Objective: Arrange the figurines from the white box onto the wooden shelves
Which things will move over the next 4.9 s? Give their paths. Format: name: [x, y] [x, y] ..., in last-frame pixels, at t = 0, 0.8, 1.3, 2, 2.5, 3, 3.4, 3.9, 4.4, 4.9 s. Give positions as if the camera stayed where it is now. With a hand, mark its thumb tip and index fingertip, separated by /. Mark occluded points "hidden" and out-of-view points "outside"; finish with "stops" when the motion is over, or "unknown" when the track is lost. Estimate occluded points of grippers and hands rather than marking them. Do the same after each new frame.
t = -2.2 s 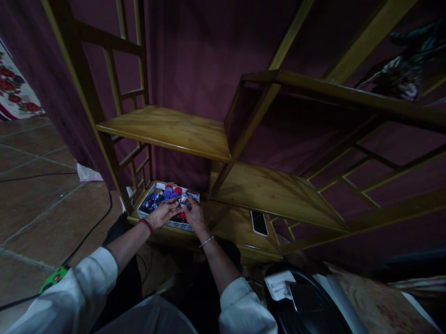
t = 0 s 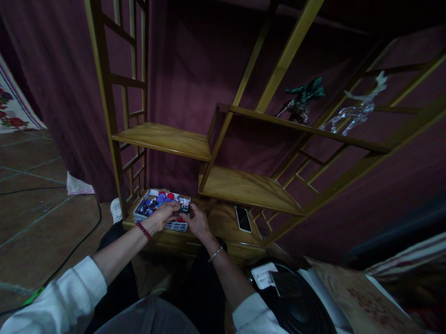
small white-headed figurine on a dark round base: [185, 209] [202, 207] [217, 204] [230, 194] [230, 186] [231, 183] [231, 181] [230, 178] [227, 171] [221, 168]
left hand: [182, 208]/[181, 206] [199, 208]/[199, 206] [214, 206]/[213, 204] [227, 196]/[226, 195] [228, 189]/[226, 186] [232, 187]/[227, 184] [230, 185]/[228, 183] [230, 182]/[229, 179] [229, 182]/[228, 175] [227, 174]/[229, 172]
right hand: [181, 214]/[183, 205] [197, 218]/[199, 204] [211, 215]/[212, 201] [228, 203]/[227, 191] [231, 193]/[228, 185] [230, 184]/[228, 181] [231, 185]/[230, 178] [230, 183]/[230, 177] [227, 174]/[228, 170] [220, 172]/[221, 168]

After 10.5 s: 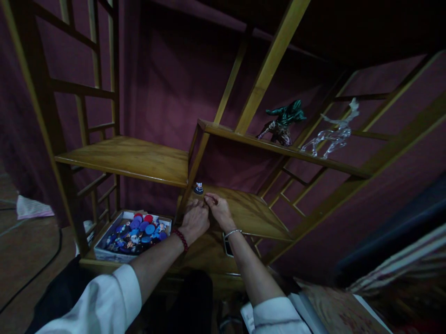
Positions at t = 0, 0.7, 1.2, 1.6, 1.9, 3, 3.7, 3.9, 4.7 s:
small white-headed figurine on a dark round base: [199, 188] [199, 188] [199, 188] [199, 189] [199, 188] [210, 190] [211, 191] [210, 191] hidden
left hand: [204, 215]/[207, 210] [201, 223]/[203, 221] [200, 211]/[200, 200] [200, 203]/[202, 197] [202, 202]/[201, 194] [210, 207]/[212, 196] stops
right hand: [206, 198]/[204, 195] [201, 198]/[204, 190] [199, 195]/[201, 186] [199, 194]/[200, 186] [200, 192]/[199, 186] [210, 196]/[210, 189] stops

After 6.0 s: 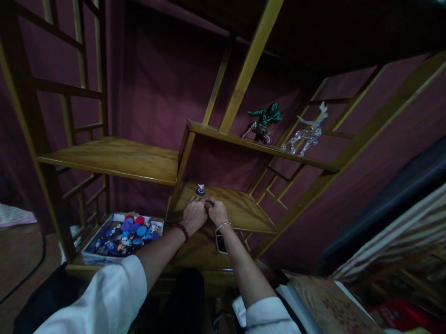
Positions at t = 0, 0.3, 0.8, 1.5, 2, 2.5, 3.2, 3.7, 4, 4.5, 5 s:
left hand: [203, 206]/[206, 205] [202, 210]/[205, 208] [196, 222]/[200, 221] [182, 248]/[190, 238] [156, 262]/[165, 254] [134, 265]/[141, 252] [124, 256]/[123, 258] [115, 248]/[111, 255] [110, 244]/[106, 250] [107, 245]/[109, 245] [104, 245]/[112, 242]
right hand: [207, 204]/[203, 199] [206, 209]/[200, 205] [200, 221]/[196, 215] [187, 245]/[183, 230] [164, 259]/[157, 246] [140, 263]/[135, 249] [129, 257]/[125, 255] [127, 256]/[126, 258] [128, 254]/[127, 256] [131, 253]/[130, 253] [129, 252]/[129, 250]

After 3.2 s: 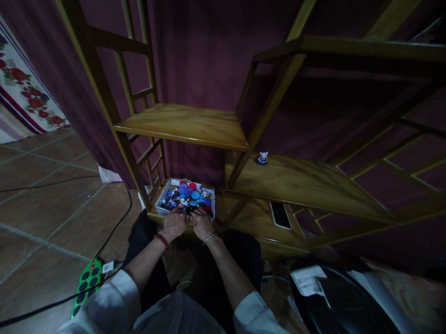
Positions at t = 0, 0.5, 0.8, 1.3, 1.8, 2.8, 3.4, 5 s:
left hand: [188, 216]/[186, 217] [180, 209]/[177, 213] [175, 205]/[173, 209] [173, 205]/[173, 205] [171, 205]/[175, 203] [173, 203]/[176, 201] unknown
right hand: [192, 218]/[188, 215] [190, 216]/[189, 218] [191, 215]/[190, 216] [193, 214]/[192, 215] [191, 214]/[190, 212] [192, 208]/[191, 214] stops

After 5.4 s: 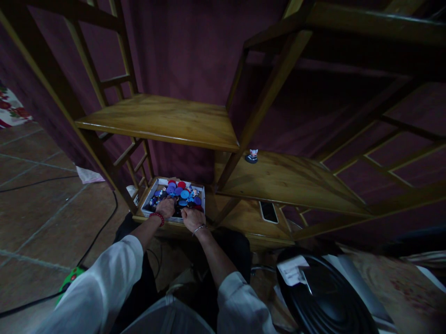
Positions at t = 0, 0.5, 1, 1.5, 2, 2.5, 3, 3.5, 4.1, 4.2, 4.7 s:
small dark figurine with a pale head: hidden hidden hidden hidden [172, 200] [172, 200] [174, 204] [177, 207] [180, 205] stops
right hand: [183, 211]/[183, 214] [183, 210]/[182, 214] [183, 211]/[183, 215] [183, 210]/[183, 215] [183, 210]/[183, 215] [183, 210]/[183, 215] [182, 210]/[182, 213] [179, 212]/[181, 206] stops

